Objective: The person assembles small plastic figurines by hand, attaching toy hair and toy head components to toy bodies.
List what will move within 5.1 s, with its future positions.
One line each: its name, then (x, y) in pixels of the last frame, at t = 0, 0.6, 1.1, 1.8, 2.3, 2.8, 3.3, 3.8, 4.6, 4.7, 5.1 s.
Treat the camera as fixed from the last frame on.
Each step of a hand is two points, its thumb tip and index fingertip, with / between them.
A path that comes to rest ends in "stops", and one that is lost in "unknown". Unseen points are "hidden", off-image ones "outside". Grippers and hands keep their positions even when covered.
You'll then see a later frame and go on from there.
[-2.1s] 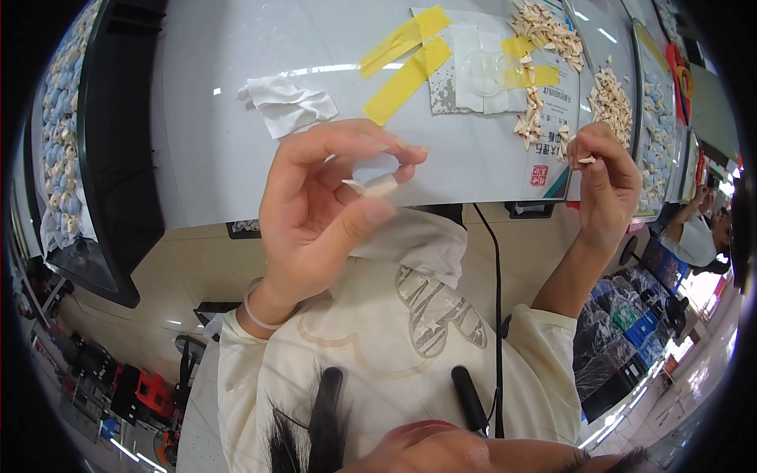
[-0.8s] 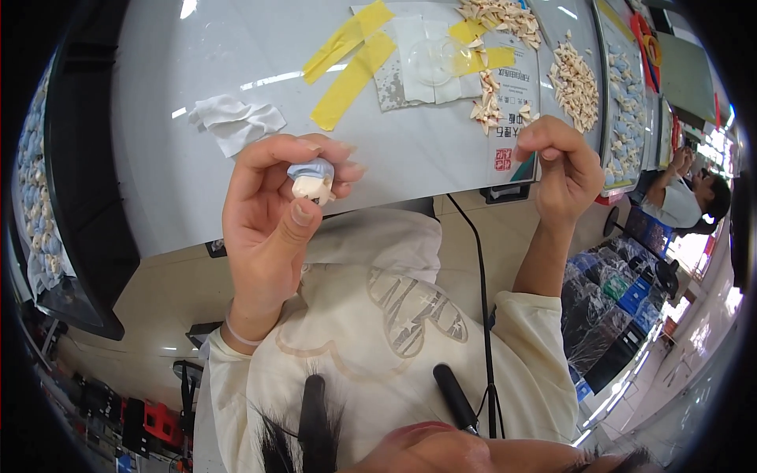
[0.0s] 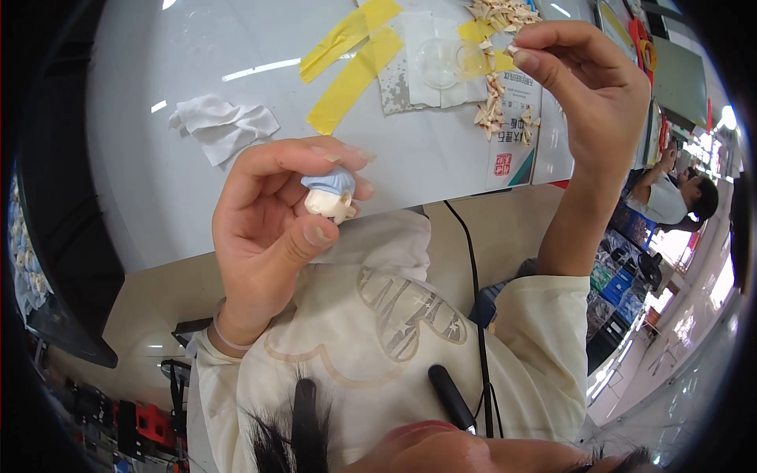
blue-haired toy head: (330, 195) (328, 175) (377, 203) (413, 250) (440, 226) (629, 137) hidden hidden hidden hidden hidden
small cream pointed toy ear: (512, 51) (471, 56) (449, 216) (436, 248) (459, 224) hidden hidden hidden hidden hidden hidden
left hand: (327, 234)/(316, 156) (326, 201)/(321, 128) (373, 241)/(376, 155) (413, 274)/(406, 228) (418, 255)/(401, 149) unknown
right hand: (532, 54)/(534, 34) (484, 44)/(502, 35) (453, 244)/(479, 192) (420, 278)/(460, 243) (429, 264)/(442, 181) (620, 131)/(633, 117) (588, 93)/(592, 86) (608, 91)/(610, 87) (611, 92)/(613, 80) (613, 91)/(615, 80) (615, 109)/(618, 98)

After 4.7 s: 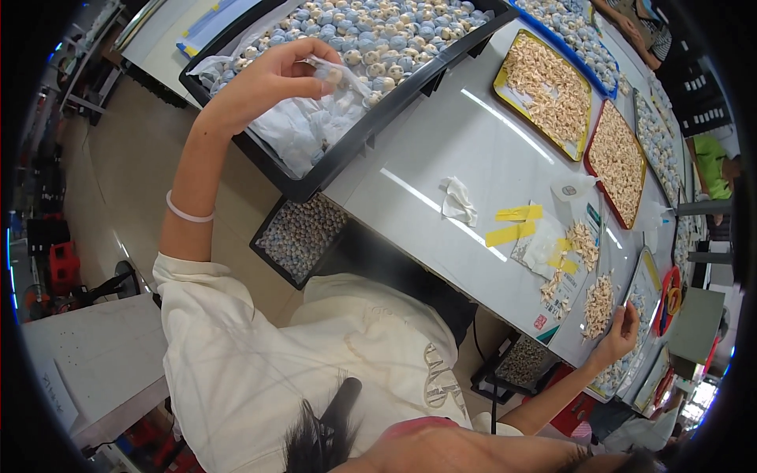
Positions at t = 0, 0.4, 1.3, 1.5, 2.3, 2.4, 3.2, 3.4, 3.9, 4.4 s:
blue-haired toy head: (330, 78) (274, 82) (249, 92) (242, 166) (366, 283) (372, 287) (472, 233) (477, 251) (504, 254) (511, 255)
small cream pointed toy ear: hidden hidden hidden hidden (572, 329) (574, 329) (586, 314) (585, 301) (556, 247) (562, 258)
left hand: (329, 86)/(337, 66) (284, 98)/(292, 82) (261, 111)/(265, 68) (250, 182)/(256, 147) (360, 297)/(376, 289) (365, 307)/(386, 295) (475, 253)/(481, 222) (481, 267)/(493, 240) (502, 270)/(511, 248) (506, 260)/(510, 247)
right hand: (624, 310)/(629, 303) (621, 320)/(625, 314) (606, 332)/(611, 327) (599, 334)/(601, 328) (577, 331)/(582, 328) (578, 330)/(582, 330) (587, 313)/(593, 311) (587, 301)/(592, 299) (562, 252)/(567, 251) (560, 262)/(569, 262)

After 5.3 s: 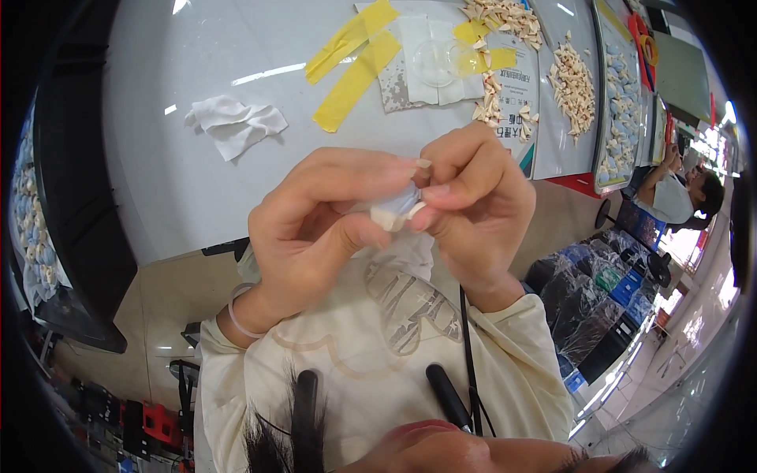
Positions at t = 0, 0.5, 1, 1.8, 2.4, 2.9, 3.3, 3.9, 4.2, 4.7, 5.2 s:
blue-haired toy head: (394, 207) (385, 195) (330, 134) (321, 137) (295, 167) (292, 182) (290, 175) (318, 149) (315, 152) (318, 167) (317, 146)
small cream pointed toy ear: (415, 210) (397, 200) (350, 131) (341, 136) (302, 185) (276, 203) (293, 201) hidden hidden hidden hidden
small cream pointed toy ear: hidden hidden (476, 47) (556, 85) (549, 92) (546, 106) (556, 91) (570, 100) (572, 102) (552, 83) (480, 52)
left hand: (385, 232)/(393, 175) (380, 218)/(377, 173) (313, 155)/(313, 106) (289, 145)/(316, 104) (277, 193)/(301, 125) (271, 206)/(294, 143) (267, 213)/(299, 141) (310, 176)/(324, 118) (295, 179)/(317, 123) (296, 215)/(312, 137) (307, 185)/(316, 107)
right hand: (402, 221)/(440, 201) (407, 196)/(440, 187) (497, 60)/(498, 46) (567, 82)/(570, 68) (551, 101)/(562, 90) (548, 110)/(560, 96) (559, 97)/(563, 81) (576, 108)/(577, 95) (578, 110)/(579, 93) (567, 85)/(570, 72) (499, 49)/(506, 38)

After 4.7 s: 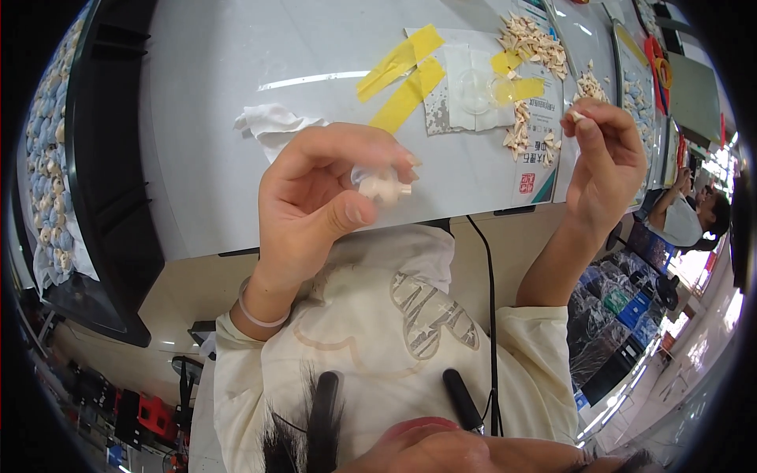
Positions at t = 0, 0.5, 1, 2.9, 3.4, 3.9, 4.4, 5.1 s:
blue-haired toy head: (378, 183) (380, 165) (386, 168) (452, 255) (440, 230) (422, 240) (612, 177) hidden
small cream pointed toy ear: (576, 116) (514, 85) (507, 84) (468, 257) (438, 243) (419, 255) hidden hidden
left hand: (357, 225)/(372, 155) (377, 200)/(376, 127) (395, 209)/(390, 139) (447, 309)/(445, 222) (436, 252)/(439, 180) (421, 256)/(414, 176) (356, 230)/(368, 198) (372, 219)/(369, 180)
right hand: (589, 119)/(592, 106) (531, 83)/(538, 73) (516, 89)/(525, 78) (454, 265)/(484, 246) (450, 275)/(476, 224) (425, 237)/(435, 222) (602, 175)/(624, 169) (637, 127)/(647, 118)

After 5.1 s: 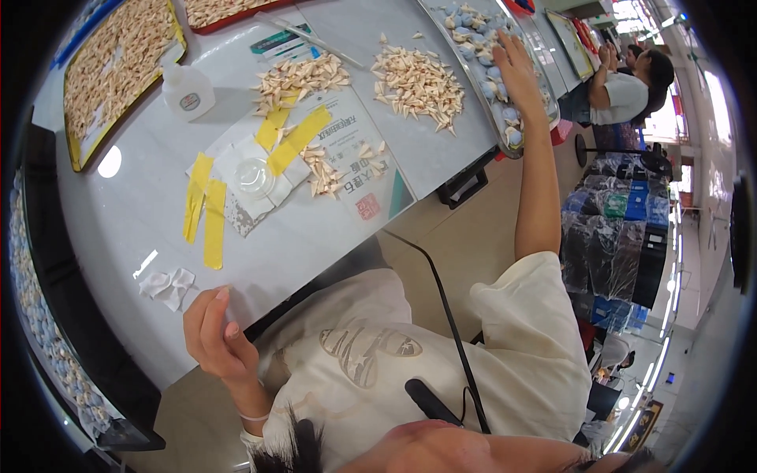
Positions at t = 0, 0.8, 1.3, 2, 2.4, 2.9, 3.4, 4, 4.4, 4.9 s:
blue-haired toy head: hidden hidden hidden (93, 418) (216, 377) (120, 333) (193, 337) (212, 299) (229, 316) (264, 333)
small cream pointed toy ear: hidden hidden hidden (417, 83) (343, 113) (325, 122) (292, 141) (257, 172) (264, 317) (287, 328)
left hand: (232, 320)/(221, 293) (79, 390)/(66, 376) (104, 395)/(78, 357) (95, 420)/(90, 412) (228, 398)/(208, 376) (124, 326)/(103, 323) (208, 353)/(175, 318) (214, 319)/(210, 270) (242, 341)/(227, 292) (300, 366)/(253, 315)
right hand: (497, 51)/(507, 32) (450, 68)/(444, 47) (421, 67)/(420, 58) (429, 89)/(426, 79) (353, 114)/(347, 96) (330, 122)/(325, 102) (294, 138)/(289, 121) (258, 151)/(253, 141) (269, 323)/(266, 294) (290, 334)/(289, 315)

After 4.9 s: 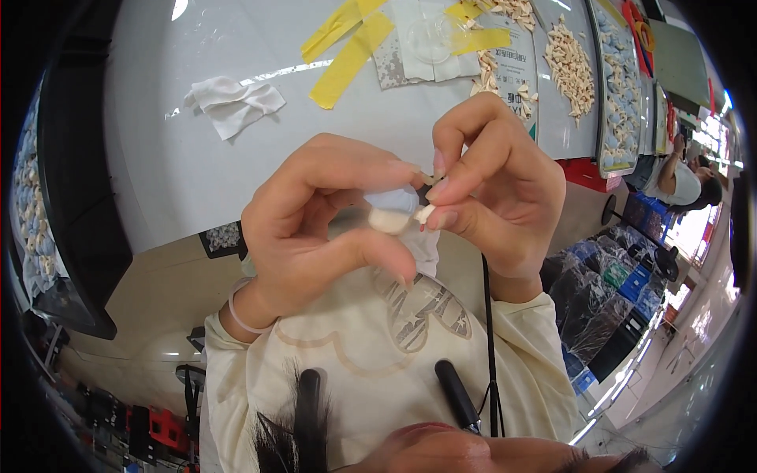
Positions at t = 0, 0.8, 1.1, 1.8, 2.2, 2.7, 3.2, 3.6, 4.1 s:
blue-haired toy head: (392, 208) (389, 210) (381, 186) (394, 214) (388, 205) (358, 137) stops
small cream pointed toy ear: (425, 214) (519, 240) (474, 220) (413, 220) (398, 181) (380, 136) (383, 136) (385, 138) (385, 131)
small cream pointed toy ear: hidden hidden hidden hidden hidden (468, 24) (551, 25) (578, 98) (559, 99)
left hand: (413, 272)/(396, 175) (420, 264)/(384, 176) (413, 242)/(371, 163) (398, 257)/(388, 185) (394, 227)/(383, 176) (372, 171)/(351, 114) (371, 173)/(350, 112) (373, 175)/(357, 114) (373, 165)/(354, 102)
right hand: (416, 224)/(448, 196) (492, 231)/(522, 221) (459, 220)/(492, 201) (407, 215)/(442, 204) (415, 201)/(449, 195) (481, 22)/(489, 15) (561, 35)/(555, 28) (577, 99)/(583, 90) (564, 99)/(573, 91)

